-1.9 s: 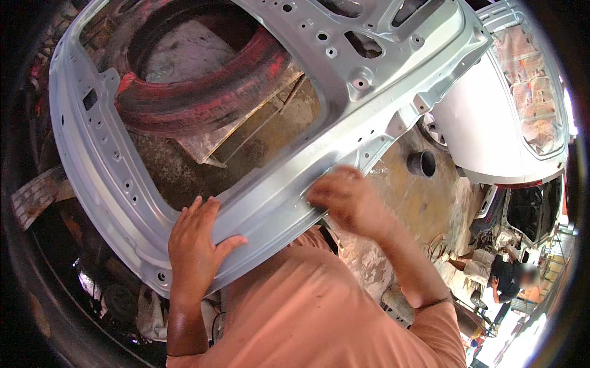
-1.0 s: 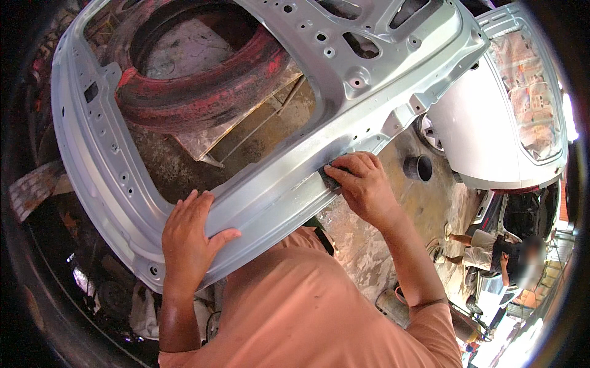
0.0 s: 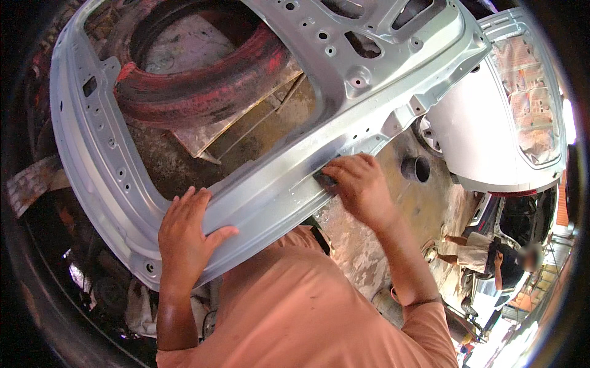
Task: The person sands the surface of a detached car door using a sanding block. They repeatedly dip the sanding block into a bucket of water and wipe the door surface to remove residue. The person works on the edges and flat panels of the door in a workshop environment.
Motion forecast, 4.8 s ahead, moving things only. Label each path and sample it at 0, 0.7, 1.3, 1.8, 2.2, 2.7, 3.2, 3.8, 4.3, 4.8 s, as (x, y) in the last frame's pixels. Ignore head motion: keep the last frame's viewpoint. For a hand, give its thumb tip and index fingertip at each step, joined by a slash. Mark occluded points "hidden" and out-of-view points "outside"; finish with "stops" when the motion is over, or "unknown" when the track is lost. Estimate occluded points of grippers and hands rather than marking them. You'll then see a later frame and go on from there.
small dark sanding block: (325, 179) (329, 178) (294, 201) (325, 181) (332, 169) (384, 202) (337, 255) (344, 245) (331, 250) (327, 254)
left hand: (233, 235)/(206, 192) (231, 233)/(205, 192) (231, 234)/(204, 192) (231, 233)/(204, 191) (229, 232)/(202, 189) (276, 273)/(264, 221) (330, 231)/(320, 179) (341, 159)/(363, 115) (309, 131)/(343, 77) (306, 116)/(335, 66)
right hand: (325, 193)/(316, 181) (331, 191)/(321, 175) (310, 214)/(297, 197) (328, 192)/(319, 178) (338, 181)/(332, 167) (383, 207)/(384, 200) (339, 256)/(338, 256) (345, 246)/(344, 245) (331, 253)/(329, 251) (328, 255)/(325, 255)

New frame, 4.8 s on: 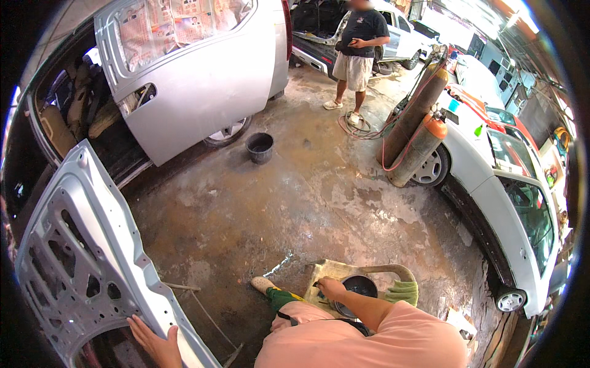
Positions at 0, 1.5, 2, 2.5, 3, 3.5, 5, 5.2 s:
small dark sanding block: (317, 284) (295, 276) (307, 279) (295, 265) (261, 233) (256, 245) (256, 240) (253, 240)
left hand: (169, 334)/(132, 317) outside (177, 354)/(150, 342) (135, 286)/(126, 266) (141, 280)/(137, 262) (130, 264)/(130, 246) (165, 294)/(152, 281) (169, 301)/(156, 291)
right hand: (318, 286)/(319, 285) (295, 277)/(296, 275) (308, 281)/(310, 279) (296, 265)/(298, 263) (259, 233)/(262, 232) (255, 244)/(257, 243) (255, 243)/(258, 240) (252, 241)/(254, 239)

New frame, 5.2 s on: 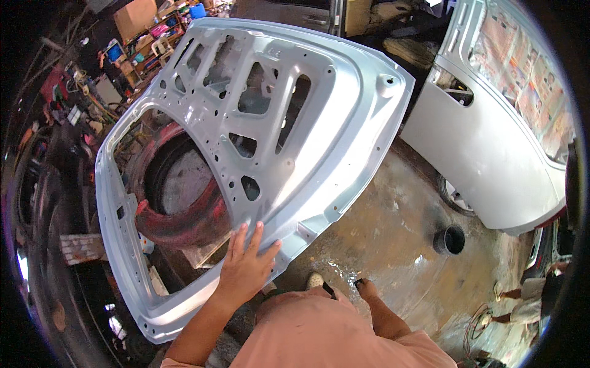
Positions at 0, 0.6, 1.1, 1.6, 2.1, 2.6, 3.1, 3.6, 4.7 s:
small dark sanding block: (359, 283) (354, 278) (331, 199) (333, 180) (336, 162) (309, 209) (355, 152) (313, 211) (311, 188)
left hand: (271, 264)/(278, 246) (282, 277)/(264, 248) (243, 293)/(225, 269) (200, 307)/(187, 285) stops
right hand: (358, 283)/(359, 283) (355, 275)/(355, 272) (343, 215)/(335, 200) (263, 276)/(246, 261) (321, 206)/(318, 182) (319, 225)/(298, 209) (354, 187)/(338, 164) (329, 221)/(305, 206) (320, 197)/(310, 191)

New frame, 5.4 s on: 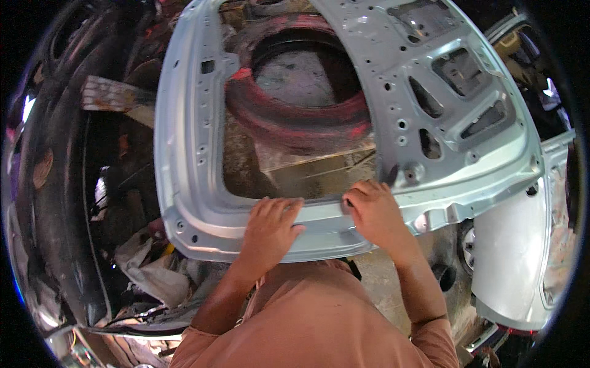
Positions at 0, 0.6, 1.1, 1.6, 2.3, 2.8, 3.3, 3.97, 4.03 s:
small dark sanding block: (350, 202) (353, 205) (235, 225) (254, 232) (288, 229) (259, 235) (239, 234) (276, 223) (273, 220)
left hand: (300, 230)/(299, 202) (245, 237)/(238, 214) (223, 235)/(217, 211) (227, 236)/(219, 200) (217, 220)/(217, 197) stops
right hand: (355, 207)/(352, 200) (357, 212)/(351, 201) (247, 232)/(242, 221) (264, 238)/(257, 226) (287, 234)/(284, 222) (265, 240)/(264, 226) (247, 239)/(247, 224) (267, 234)/(273, 215) (262, 232)/(268, 212)

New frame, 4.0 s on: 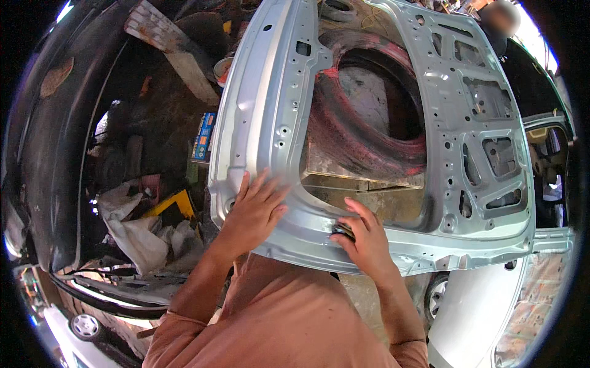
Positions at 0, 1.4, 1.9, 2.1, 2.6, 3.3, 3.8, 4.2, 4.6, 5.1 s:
small dark sanding block: (344, 231) (311, 206) (304, 194) (323, 201) (338, 207) (397, 269) (397, 278) (392, 275) stops
left hand: (283, 209)/(286, 185) (288, 237)/(283, 187) unknown
right hand: (329, 239)/(341, 222) (297, 220)/(308, 200) (298, 205)/(311, 191) (308, 208)/(320, 196) (323, 214)/(335, 202) (393, 267)/(394, 267) (395, 277)/(399, 272) (389, 273)/(393, 271) (388, 275)/(391, 272) (386, 271)/(388, 270)

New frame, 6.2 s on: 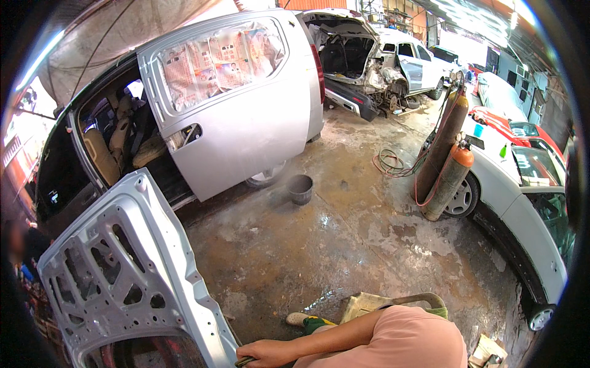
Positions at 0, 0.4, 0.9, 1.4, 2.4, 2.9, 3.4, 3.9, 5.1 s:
small dark sanding block: (245, 361) (245, 361) (241, 352) (229, 340) (230, 337) (237, 351) (244, 364) (230, 350) (203, 310)
left hand: outside outside outside outside (213, 365)/(204, 360) outside outside outside (238, 350)/(242, 336)
right hand: outside/(243, 362) outside/(242, 362) (240, 360)/(237, 354) (227, 346)/(224, 341) (228, 344)/(226, 340) (237, 359)/(232, 354) outside/(243, 366) (232, 356)/(227, 349) (204, 309)/(194, 313)

